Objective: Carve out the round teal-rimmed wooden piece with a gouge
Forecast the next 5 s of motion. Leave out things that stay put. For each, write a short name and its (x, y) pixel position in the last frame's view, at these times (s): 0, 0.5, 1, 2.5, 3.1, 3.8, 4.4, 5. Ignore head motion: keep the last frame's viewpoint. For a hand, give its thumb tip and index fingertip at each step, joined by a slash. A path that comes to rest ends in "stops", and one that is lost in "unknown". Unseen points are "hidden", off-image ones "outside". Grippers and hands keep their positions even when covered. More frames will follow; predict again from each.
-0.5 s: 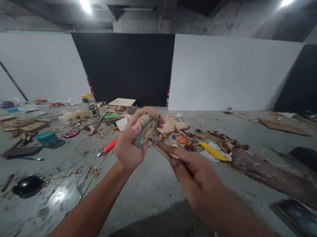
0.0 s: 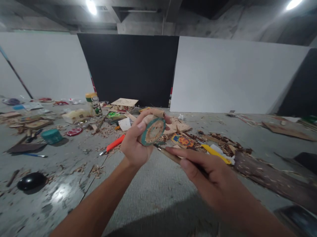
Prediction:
wooden-handled gouge: (174, 158) (174, 158) (173, 159) (175, 157) (177, 151) (178, 153) (179, 155) (174, 151)
left hand: (140, 122)/(161, 115) (141, 123)/(163, 114) (142, 123)/(161, 117) (147, 125)/(166, 120) (136, 116)/(155, 112) (144, 122)/(164, 116) (149, 123)/(167, 117) (145, 117)/(161, 114)
right hand: (181, 159)/(167, 149) (180, 160)/(164, 150) (175, 162)/(159, 149) (178, 159)/(160, 149) (180, 157)/(164, 145) (182, 157)/(166, 144) (181, 159)/(165, 147) (175, 146)/(164, 142)

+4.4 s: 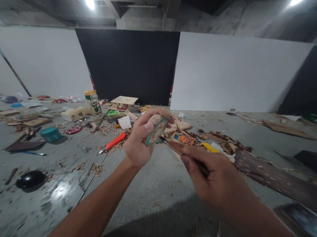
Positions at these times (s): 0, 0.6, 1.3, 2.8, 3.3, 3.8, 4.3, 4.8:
round teal-rimmed wooden piece: (156, 130) (150, 125) (158, 125) (159, 131) (161, 131) (161, 140) (158, 141) (154, 152)
wooden-handled gouge: (180, 153) (175, 149) (185, 142) (186, 141) (185, 145) (187, 148) (182, 148) (179, 153)
left hand: (150, 121)/(168, 115) (145, 114)/(162, 111) (148, 112)/(166, 105) (154, 116)/(174, 120) (156, 118)/(175, 119) (162, 125)/(180, 132) (161, 124)/(179, 134) (168, 139)/(173, 152)
right hand: (183, 158)/(166, 145) (176, 145)/(164, 140) (186, 144)/(176, 134) (189, 142)/(177, 135) (188, 148)/(173, 138) (190, 151)/(175, 145) (186, 149)/(172, 143) (188, 155)/(169, 152)

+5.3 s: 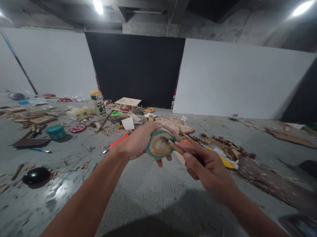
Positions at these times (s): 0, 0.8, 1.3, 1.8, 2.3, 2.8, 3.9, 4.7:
round teal-rimmed wooden piece: (160, 144) (154, 136) (157, 135) (163, 139) (165, 144) (162, 147) (158, 156) (164, 143)
wooden-handled gouge: (180, 151) (201, 144) (192, 148) (192, 148) (193, 148) (189, 151) (183, 157) (188, 153)
left hand: (165, 128)/(182, 137) (156, 113)/(173, 129) (160, 113)/(172, 126) (166, 122)/(181, 130) (168, 124)/(185, 136) (165, 128)/(184, 139) (173, 141)/(179, 160) (163, 127)/(183, 134)
right hand: (184, 154)/(172, 146) (201, 149)/(189, 139) (194, 152)/(181, 144) (195, 152)/(182, 142) (196, 152)/(183, 143) (191, 155)/(179, 148) (187, 159)/(174, 155) (192, 155)/(177, 147)

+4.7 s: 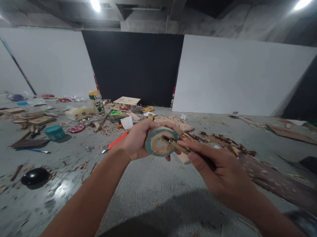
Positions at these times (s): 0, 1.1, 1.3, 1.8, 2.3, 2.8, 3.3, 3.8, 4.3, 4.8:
round teal-rimmed wooden piece: (162, 142) (168, 134) (165, 135) (163, 134) (160, 133) (158, 129) (162, 130) (162, 133) stops
wooden-handled gouge: (186, 151) (183, 156) (180, 159) (173, 163) (173, 164) (174, 160) (176, 159) (174, 160) (175, 157) (178, 156)
left hand: (160, 126)/(181, 132) (163, 116)/(182, 118) (159, 119)/(175, 120) (155, 119)/(171, 117) (153, 121)/(169, 117) (146, 117)/(162, 110) (150, 115)/(168, 114) (151, 118)/(165, 113) (151, 121)/(163, 115) (152, 123)/(163, 116)
right hand: (190, 153)/(175, 146) (187, 157)/(174, 149) (185, 160)/(171, 153) (177, 163)/(168, 159) (174, 162)/(167, 162) (175, 164)/(167, 153) (177, 162)/(167, 155) stops

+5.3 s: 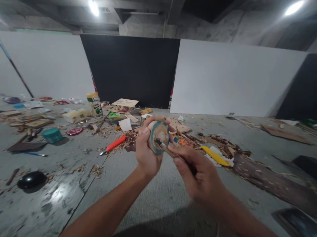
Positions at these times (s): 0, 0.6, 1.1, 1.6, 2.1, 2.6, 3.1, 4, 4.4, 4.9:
round teal-rimmed wooden piece: (158, 137) (157, 137) (164, 140) (162, 142) (162, 136) (160, 135) (153, 128) (155, 131) (153, 129) (155, 127)
wooden-handled gouge: (174, 155) (167, 158) (187, 151) (190, 149) (191, 145) (177, 156) (179, 150) (180, 153) (177, 151) (178, 146)
left hand: (148, 127)/(158, 120) (150, 129)/(157, 121) (161, 126)/(177, 126) (164, 128)/(182, 132) (162, 120)/(176, 122) (161, 118)/(172, 119) (149, 110)/(162, 113) (159, 117)/(165, 119) (151, 114)/(161, 115) (148, 116)/(159, 109)
right hand: (173, 162)/(164, 155) (172, 156)/(165, 151) (189, 153)/(176, 146) (192, 151)/(178, 144) (192, 147)/(180, 138) (179, 158)/(165, 151) (185, 154)/(167, 140) (184, 158)/(170, 145) (179, 153)/(168, 142) (182, 150)/(171, 138)

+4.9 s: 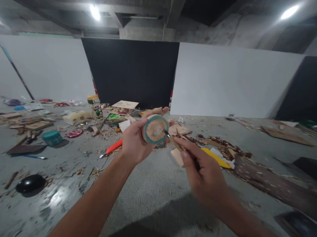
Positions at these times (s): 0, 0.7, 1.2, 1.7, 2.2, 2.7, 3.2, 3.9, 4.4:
round teal-rimmed wooden piece: (156, 130) (153, 134) (158, 137) (159, 137) (159, 139) (160, 142) (159, 141) (154, 137) (156, 136)
left hand: (149, 118)/(160, 112) (147, 119)/(163, 117) (155, 123)/(170, 120) (155, 125)/(170, 122) (157, 125)/(171, 123) (160, 126)/(176, 129) (157, 125)/(174, 130) (154, 122)/(170, 126) (154, 121)/(169, 118)
right hand: (183, 152)/(172, 140) (182, 155)/(171, 143) (184, 152)/(173, 142) (178, 151)/(169, 144) (180, 152)/(170, 143) (186, 152)/(174, 146) (184, 153)/(173, 146) (181, 154)/(172, 145) (181, 152)/(171, 142)

